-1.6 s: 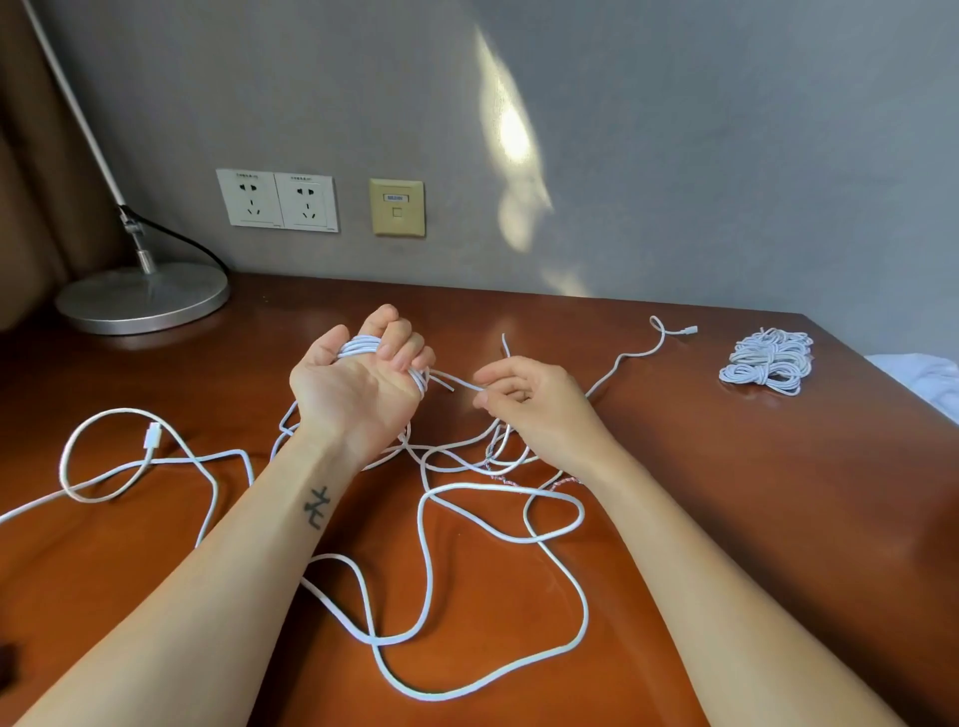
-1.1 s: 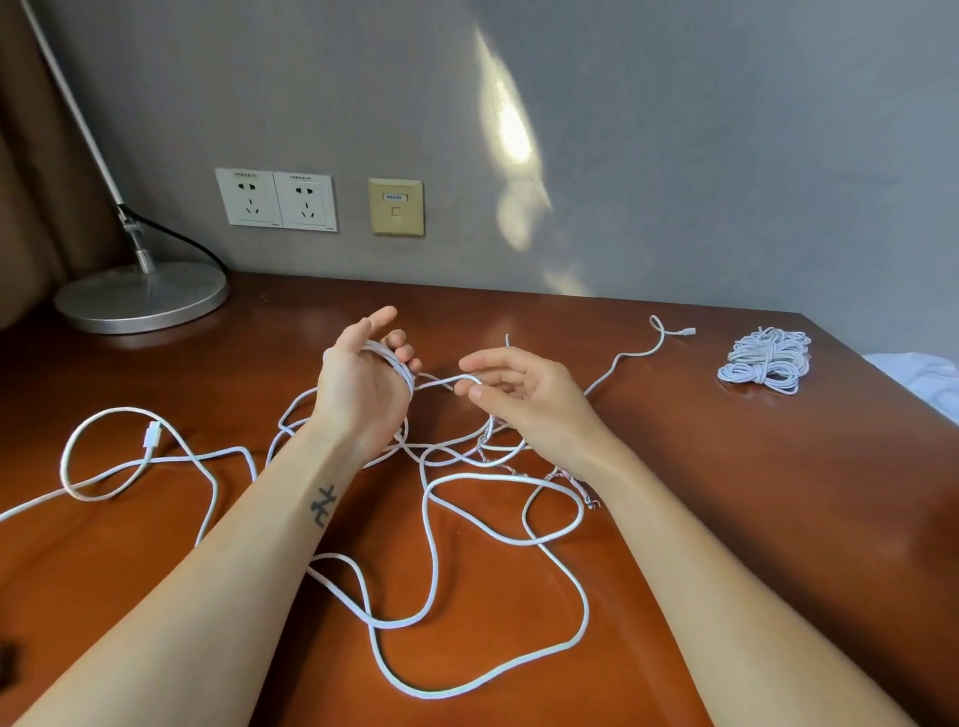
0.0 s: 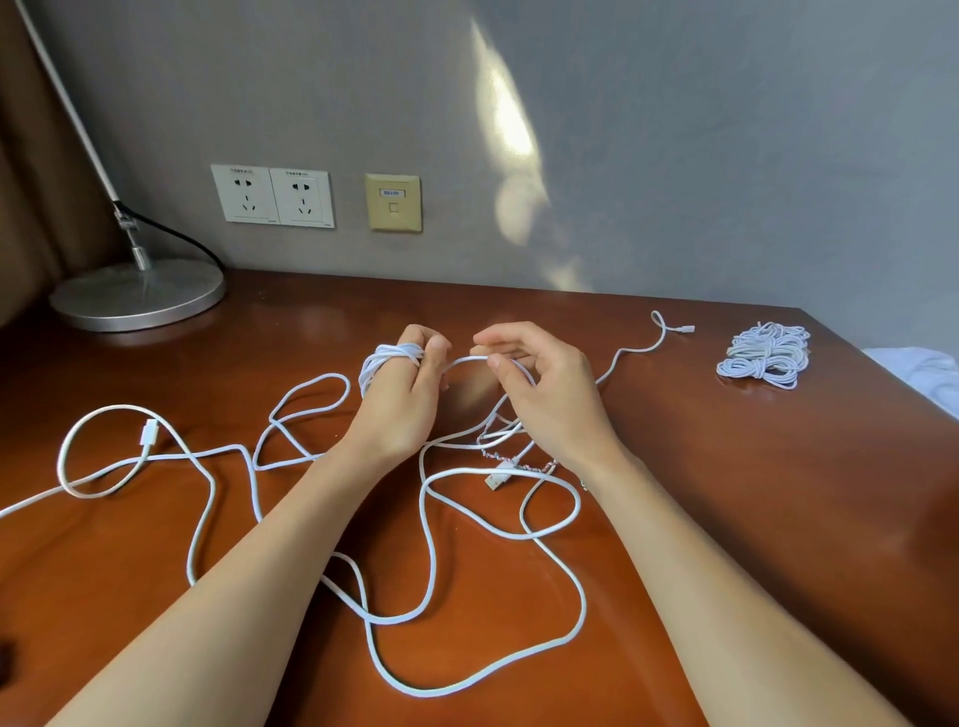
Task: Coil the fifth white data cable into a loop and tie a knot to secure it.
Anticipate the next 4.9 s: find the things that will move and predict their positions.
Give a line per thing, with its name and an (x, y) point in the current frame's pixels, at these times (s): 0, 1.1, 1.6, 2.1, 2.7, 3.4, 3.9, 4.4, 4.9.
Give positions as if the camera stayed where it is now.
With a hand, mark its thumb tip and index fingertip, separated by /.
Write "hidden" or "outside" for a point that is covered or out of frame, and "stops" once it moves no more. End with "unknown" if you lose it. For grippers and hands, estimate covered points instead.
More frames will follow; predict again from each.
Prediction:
white data cable: (393, 360) (449, 398) (460, 410) (465, 390) (482, 380) (476, 384) (475, 386) (474, 380) (490, 363)
left hand: (433, 333)/(446, 349) (429, 314)/(480, 447) (442, 323)/(492, 467) (412, 301)/(478, 418) (473, 372)/(491, 384) (456, 357)/(470, 380) (455, 354)/(474, 381) (460, 384)/(481, 371) (481, 361)/(485, 341)
right hand: (496, 356)/(479, 336) (486, 355)/(460, 348) (475, 367)/(453, 375) (492, 350)/(476, 369) (512, 339)/(492, 345) (494, 354)/(479, 366) (488, 357)/(473, 366) (499, 347)/(493, 371) (523, 334)/(509, 357)

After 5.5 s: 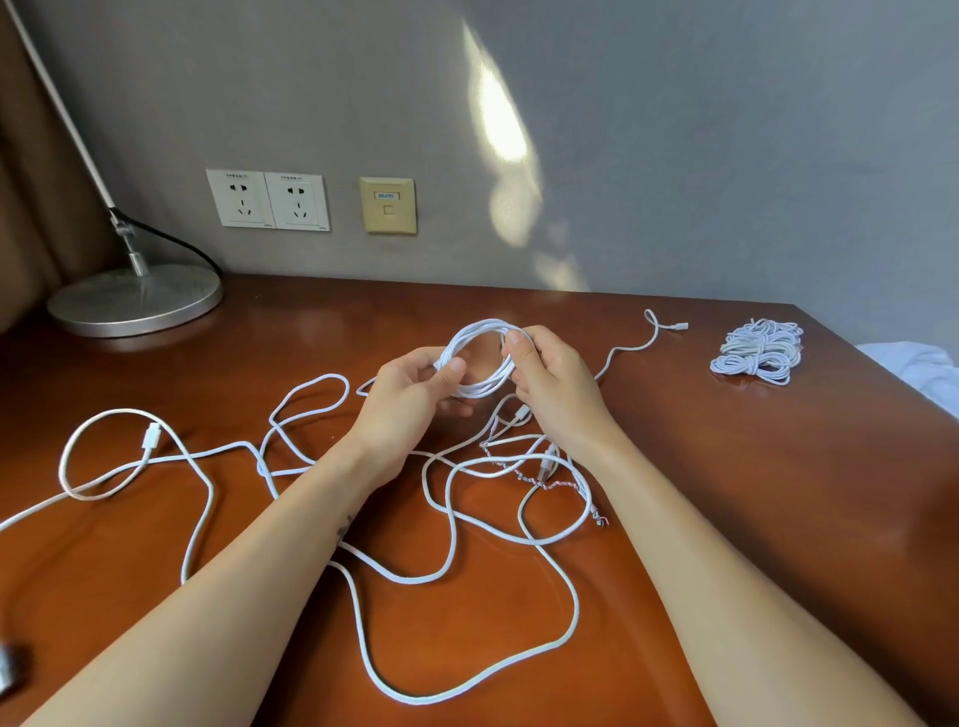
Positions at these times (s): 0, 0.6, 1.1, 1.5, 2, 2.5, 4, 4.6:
white data cable: (481, 357) (469, 366) (488, 384) (473, 358) (456, 353) (441, 358) (502, 398) (503, 398)
left hand: (461, 360)/(473, 359) (440, 355)/(450, 360) (459, 367)/(473, 377) (443, 346)/(462, 361) (424, 337)/(446, 354) (412, 339)/(422, 361) (491, 374)/(486, 399) (480, 376)/(486, 403)
right hand: (514, 332)/(502, 358) (511, 345)/(508, 377) (529, 329)/(528, 330) (516, 352)/(505, 343) (465, 393)/(448, 392) (460, 389)/(447, 386) (525, 327)/(510, 338) (514, 338)/(517, 345)

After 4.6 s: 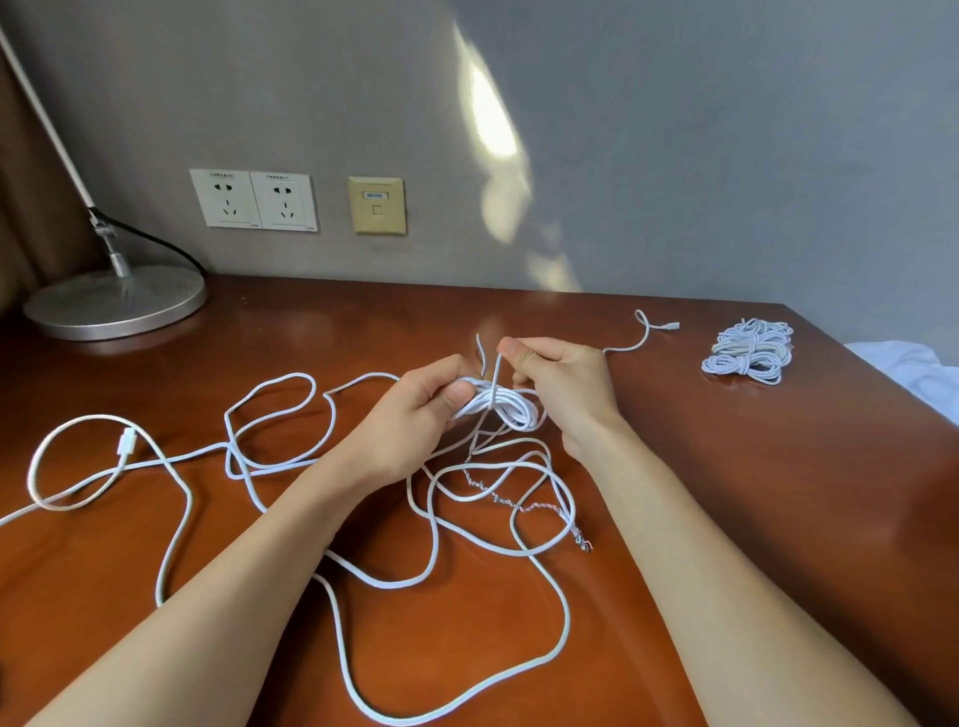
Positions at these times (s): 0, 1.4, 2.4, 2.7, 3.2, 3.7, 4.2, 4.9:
white data cable: (493, 400) (448, 361) (484, 384) (487, 385) (476, 386) (467, 368) (443, 348) (438, 353)
left hand: (469, 378)/(476, 405) (421, 344)/(431, 373) (463, 367)/(478, 370) (482, 367)/(484, 374) (474, 374)/(476, 377) (447, 363)/(462, 370) (421, 344)/(437, 343) (429, 342)/(433, 341)
right hand: (504, 339)/(507, 346) (448, 388)/(435, 403) (493, 339)/(485, 345) (491, 342)/(485, 350) (485, 346)/(489, 349) (497, 358)/(485, 353) (458, 385)/(452, 371) (459, 362)/(457, 364)

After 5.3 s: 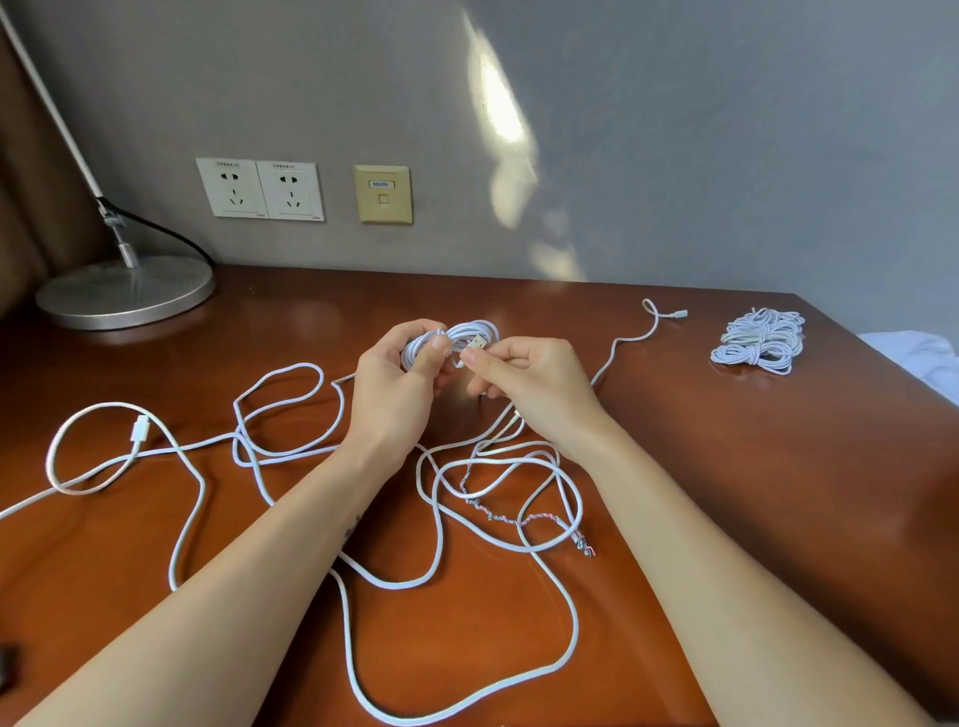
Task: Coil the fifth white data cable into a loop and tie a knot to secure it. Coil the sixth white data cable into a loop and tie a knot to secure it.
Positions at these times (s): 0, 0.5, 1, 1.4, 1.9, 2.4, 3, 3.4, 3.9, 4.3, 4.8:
white data cable: (451, 342) (458, 341) (462, 347) (466, 349) (459, 353) (468, 356) (467, 353) (483, 347) (612, 345) (718, 351) (747, 371)
left hand: (440, 335)/(447, 328) (449, 340)/(460, 331) (450, 348)/(468, 339) (457, 352)/(470, 342) (450, 350)/(457, 342) (464, 356)/(470, 345) (459, 352)/(461, 337) (474, 357)/(471, 332) (614, 351)/(598, 327) (725, 351)/(698, 339) (732, 376)/(724, 354)
right hand: (470, 348)/(467, 369) (476, 346)/(470, 366) (474, 363)/(485, 324) (480, 353)/(482, 336) (471, 373)/(471, 333) (485, 359)/(475, 328) (485, 359)/(502, 342) (499, 354)/(525, 342) (631, 354)/(653, 344) (737, 360)/(758, 356) (764, 374)/(785, 367)

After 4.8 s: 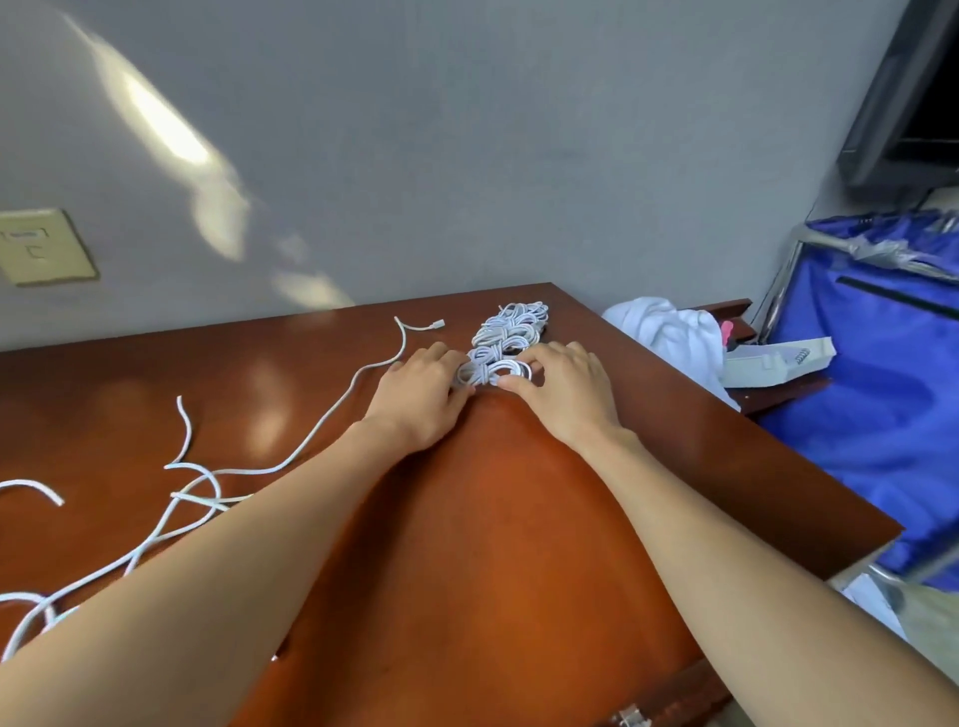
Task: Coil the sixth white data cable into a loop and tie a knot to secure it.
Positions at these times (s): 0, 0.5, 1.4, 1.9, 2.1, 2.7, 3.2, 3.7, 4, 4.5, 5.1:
white data cable: (217, 477) (217, 477) (217, 477) (217, 477) (332, 355) (287, 342) (160, 323) (107, 392) (99, 453) (117, 460) (123, 469)
left hand: (470, 382)/(465, 360) (477, 363)/(463, 344) (377, 393)/(368, 366) (297, 395)/(332, 364) (269, 387)/(306, 367) (192, 368)/(237, 350) (147, 382)/(158, 404) (30, 397)/(54, 426) outside/(48, 400) outside/(23, 451) outside
right hand: (498, 373)/(520, 361) (506, 362)/(526, 337) (435, 381)/(430, 338) (405, 362)/(375, 327) (397, 350)/(363, 312) (344, 334)/(335, 347) (232, 332)/(233, 341) (144, 363)/(137, 301) (126, 390)/(147, 411) (119, 413)/(108, 416) (150, 404)/(150, 413)

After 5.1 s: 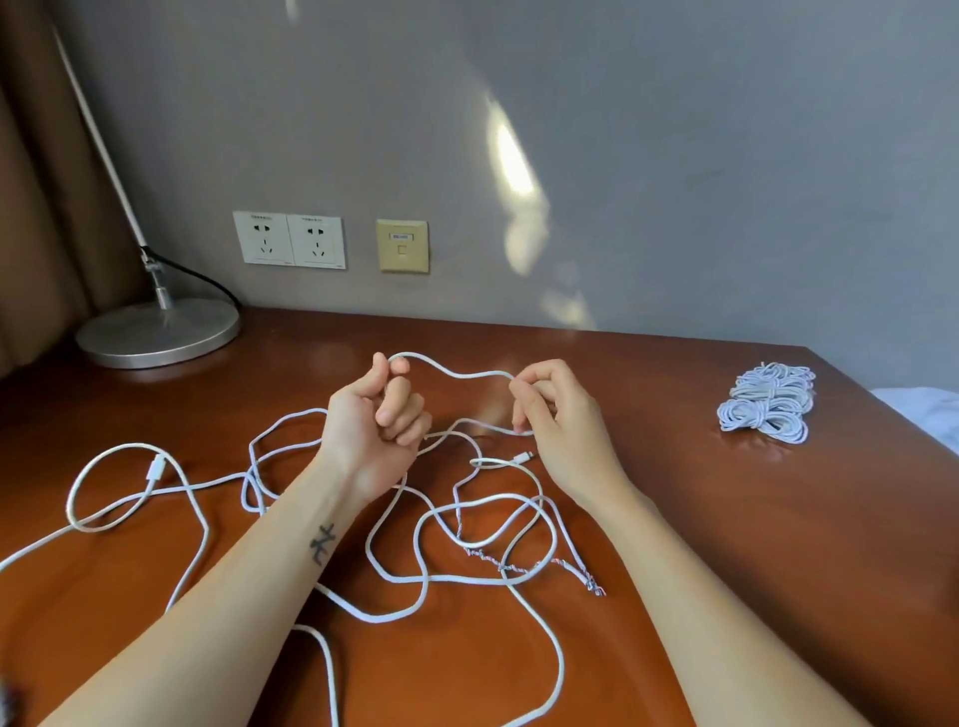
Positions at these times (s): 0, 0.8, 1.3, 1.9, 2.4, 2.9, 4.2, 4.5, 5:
white data cable: (465, 423) (426, 453) (439, 432) (448, 426) (466, 406) (461, 381) (439, 443) (437, 440) (423, 436)
left hand: (389, 356)/(407, 373) (364, 359)/(384, 362) (392, 358)/(431, 382) (426, 375)/(443, 406) (466, 398)/(441, 442) (443, 385)/(444, 454) (383, 355)/(412, 361) (380, 352)/(416, 351) (389, 362)/(420, 374)
right hand: (519, 382)/(515, 389) (445, 448)/(434, 445) (474, 422)/(467, 419) (471, 411)/(487, 414) (498, 390)/(522, 398) (520, 385)/(509, 377) (465, 447)/(455, 448) (458, 452)/(442, 449) (473, 436)/(450, 415)

